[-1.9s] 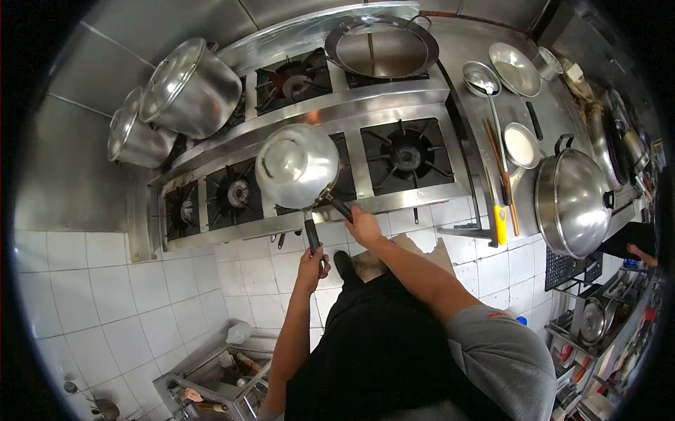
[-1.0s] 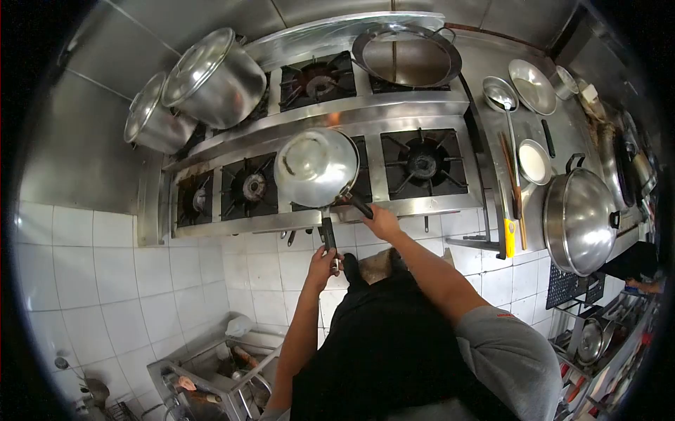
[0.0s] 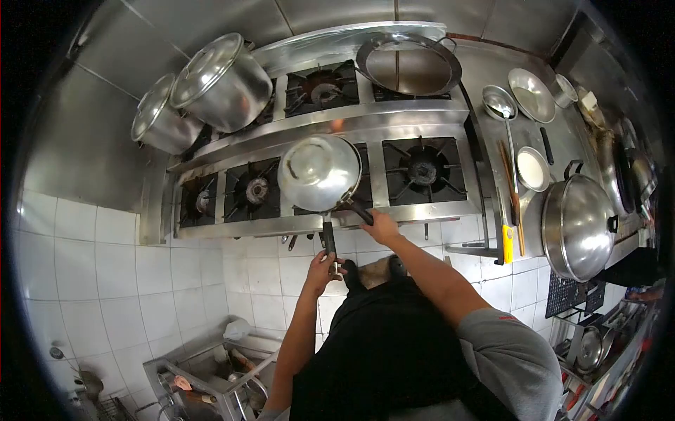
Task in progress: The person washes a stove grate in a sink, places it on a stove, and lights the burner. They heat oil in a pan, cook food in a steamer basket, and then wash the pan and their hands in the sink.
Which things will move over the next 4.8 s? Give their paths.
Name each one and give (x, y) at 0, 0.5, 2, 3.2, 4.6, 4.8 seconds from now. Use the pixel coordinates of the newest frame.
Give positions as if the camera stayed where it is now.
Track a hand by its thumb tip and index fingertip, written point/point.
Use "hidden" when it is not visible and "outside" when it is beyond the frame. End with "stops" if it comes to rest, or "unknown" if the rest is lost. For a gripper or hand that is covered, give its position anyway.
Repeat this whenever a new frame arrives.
left hand: (332, 253)/(336, 254) (308, 312)/(312, 311) outside outside outside outside
right hand: (362, 226)/(373, 219) (367, 229)/(373, 206) (174, 409)/(165, 404) outside outside outside

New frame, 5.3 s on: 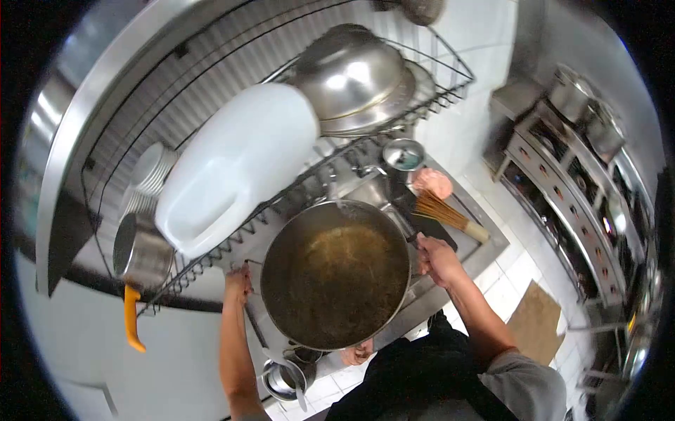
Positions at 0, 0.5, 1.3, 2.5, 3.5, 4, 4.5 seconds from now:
wide open steel pot with two handles: (335, 275) (426, 285) (573, 268) (582, 162) (558, 121) stops
left hand: (244, 264)/(247, 275) (316, 252)/(316, 264) (523, 213)/(523, 222) (551, 120)/(552, 124) (528, 90)/(530, 93) stops
right hand: (421, 234)/(423, 250) (523, 264)/(523, 280) (617, 278)/(615, 289) (614, 181)/(613, 186) (588, 133)/(586, 140) (586, 127)/(585, 131) (585, 129)/(585, 131)

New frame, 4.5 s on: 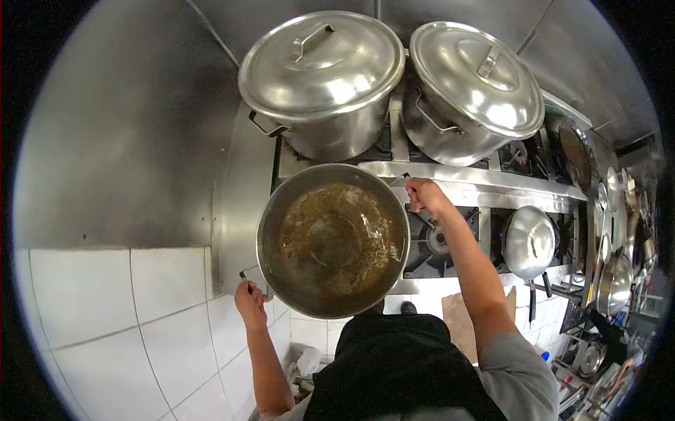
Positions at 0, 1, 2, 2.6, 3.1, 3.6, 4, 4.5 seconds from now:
left hand: (242, 280)/(251, 286) (419, 340)/(409, 342) (481, 353)/(478, 349) (522, 355)/(519, 352) (603, 293)/(600, 289) (619, 308)/(617, 308) (604, 335)/(601, 330) (521, 408)/(521, 400)
right hand: (408, 179)/(411, 192) (501, 369)/(501, 367) (574, 339)/(570, 337) (627, 297)/(625, 296) (614, 317)/(612, 317) (627, 320)/(627, 322) (610, 306)/(608, 305) (536, 384)/(532, 381)

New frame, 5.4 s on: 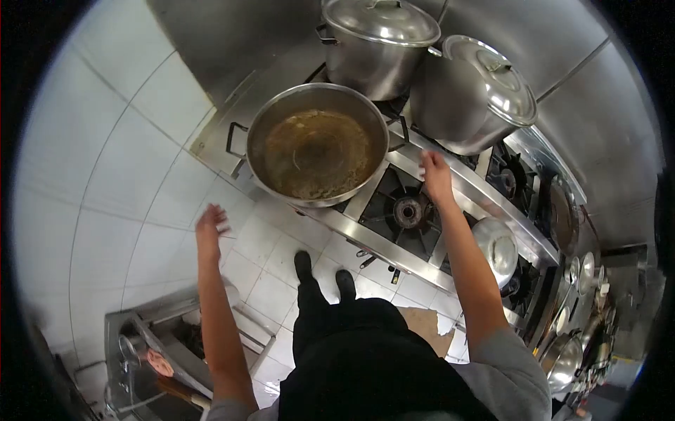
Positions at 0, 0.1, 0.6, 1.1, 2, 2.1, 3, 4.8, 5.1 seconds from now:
left hand: (210, 205)/(221, 207) (208, 166)/(213, 170) (234, 123)/(237, 132) (233, 135)/(236, 144) (233, 131)/(236, 138) (233, 131)/(237, 139) (227, 132)/(230, 139) (229, 330)/(228, 329) (248, 287)/(243, 284)
right hand: (423, 155)/(420, 159) (416, 134)/(417, 139) (404, 119)/(403, 126) (405, 113)/(404, 121) (404, 115)/(401, 124) (405, 116)/(402, 125) (395, 108)/(394, 118) (365, 327)/(371, 324) (377, 359)/(378, 359)

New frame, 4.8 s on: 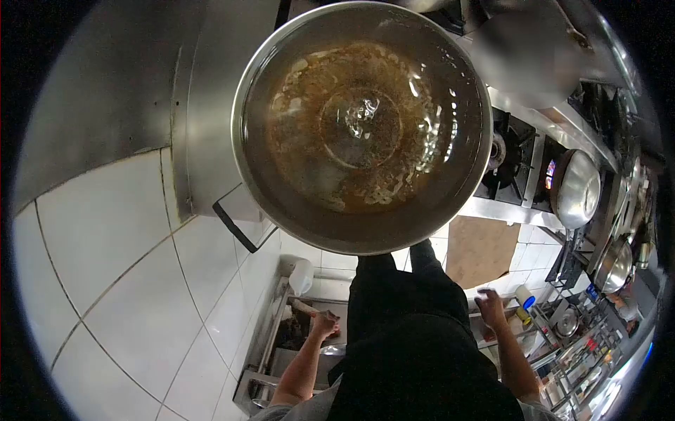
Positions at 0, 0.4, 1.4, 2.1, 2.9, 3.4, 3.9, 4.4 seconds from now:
steel steamer with domed lid: (614, 264) (614, 264) (614, 264) (614, 264) (613, 267) (624, 302) (614, 340) (598, 363)
left hand: (336, 328)/(334, 326) (341, 293)/(333, 292) (541, 324)/(543, 314) (619, 286)/(617, 279) (629, 251)/(629, 233) (637, 291)/(638, 275) (615, 365)/(617, 353) (570, 420)/(555, 418)
right hand: (478, 298)/(482, 291) (483, 306)/(482, 303) (557, 317)/(554, 313) (593, 320)/(590, 316) (604, 295)/(601, 294) (619, 326)/(619, 322) (632, 323)/(633, 314) (640, 306)/(643, 283)

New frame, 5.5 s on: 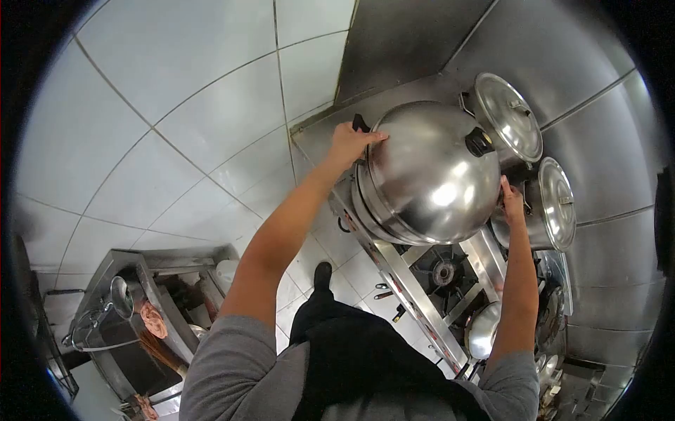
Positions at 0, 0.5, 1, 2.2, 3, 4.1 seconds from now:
left hand: (382, 134)/(364, 136) (354, 119)/(357, 137) (327, 144)/(330, 148) (103, 316)/(107, 313) (330, 316)/(335, 310) (360, 386)/(352, 382)
right hand: (503, 177)/(499, 188) (502, 185)/(501, 190) (497, 193)/(501, 182) (291, 387)/(293, 381) outside outside

